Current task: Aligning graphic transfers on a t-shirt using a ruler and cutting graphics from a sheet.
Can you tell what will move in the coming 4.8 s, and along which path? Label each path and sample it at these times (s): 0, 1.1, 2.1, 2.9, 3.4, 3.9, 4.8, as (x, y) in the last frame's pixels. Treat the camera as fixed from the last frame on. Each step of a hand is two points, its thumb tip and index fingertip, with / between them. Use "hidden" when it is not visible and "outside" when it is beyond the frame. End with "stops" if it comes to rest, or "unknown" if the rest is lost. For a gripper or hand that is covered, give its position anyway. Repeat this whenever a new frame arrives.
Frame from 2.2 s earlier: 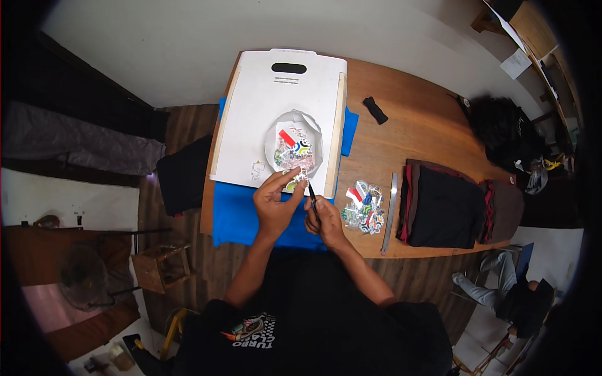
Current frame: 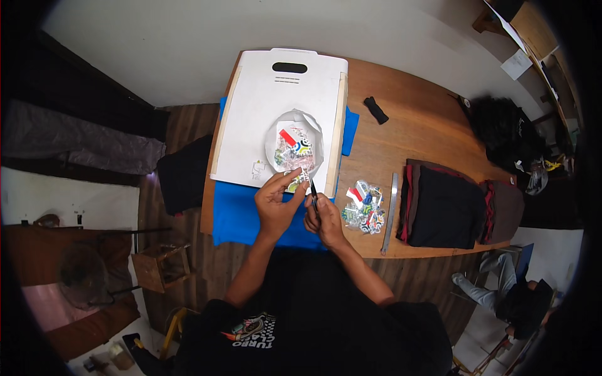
black thread snips: (314, 197) (314, 197) hidden (310, 160) (310, 160) (310, 166) hidden
green and white graphic transfer: (297, 180) (297, 180) (297, 179) (296, 150) (296, 150) (297, 154) (298, 155)
left hand: (301, 184)/(295, 166) (300, 181)/(294, 162) (299, 183)/(293, 165) (297, 151)/(292, 133) stops

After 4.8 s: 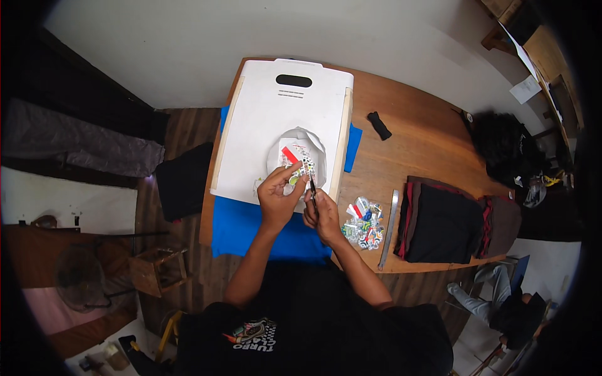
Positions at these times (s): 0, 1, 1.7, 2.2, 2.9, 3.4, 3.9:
black thread snips: hidden hidden (314, 197) (328, 196) (305, 198) (324, 242) (343, 243)
green and white graphic transfer: (300, 176) (300, 178) (301, 181) (283, 179) (261, 216) (312, 244) (332, 243)
left hand: (301, 175)/(297, 157) (300, 176)/(296, 158) (302, 178)/(298, 160) (286, 174)/(280, 157) (260, 204)/(254, 190) (304, 240)/(298, 231) (301, 244)/(304, 230)

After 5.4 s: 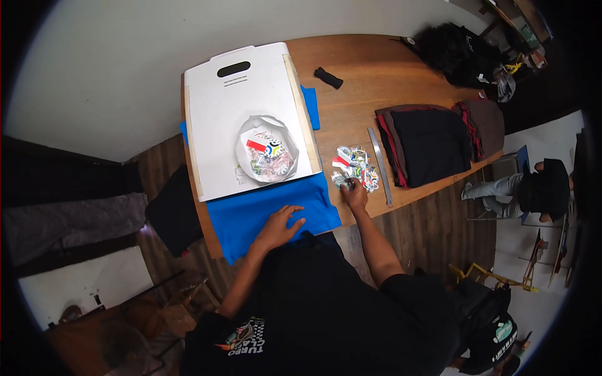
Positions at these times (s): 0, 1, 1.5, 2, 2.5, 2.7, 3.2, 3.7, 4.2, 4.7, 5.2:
black thread snips: (351, 184) (348, 165) (305, 157) (301, 171) (293, 182) (293, 183) (291, 184) (291, 184) (291, 185) hidden hidden
white lettering graphic transfer: hidden (329, 156) (279, 162) (269, 161) stops
left hand: (300, 222)/(297, 210) (304, 194)/(302, 178) (274, 167)/(271, 153) (264, 167)/(255, 147) stops
right hand: (337, 184)/(344, 177) (327, 164)/(331, 162) (281, 163)/(284, 160) (302, 168)/(284, 174) (294, 182)/(278, 191) (295, 182)/(280, 192) stops

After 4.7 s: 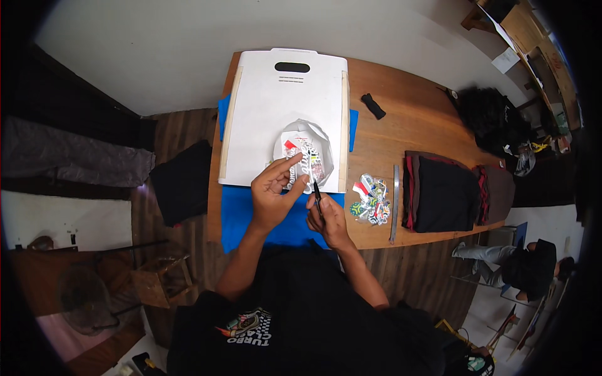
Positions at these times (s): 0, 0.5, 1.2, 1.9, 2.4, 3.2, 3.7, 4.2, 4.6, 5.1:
black thread snips: hidden hidden (317, 198) (316, 198) (316, 197) (316, 192) (315, 184) (316, 185) (316, 186) hidden

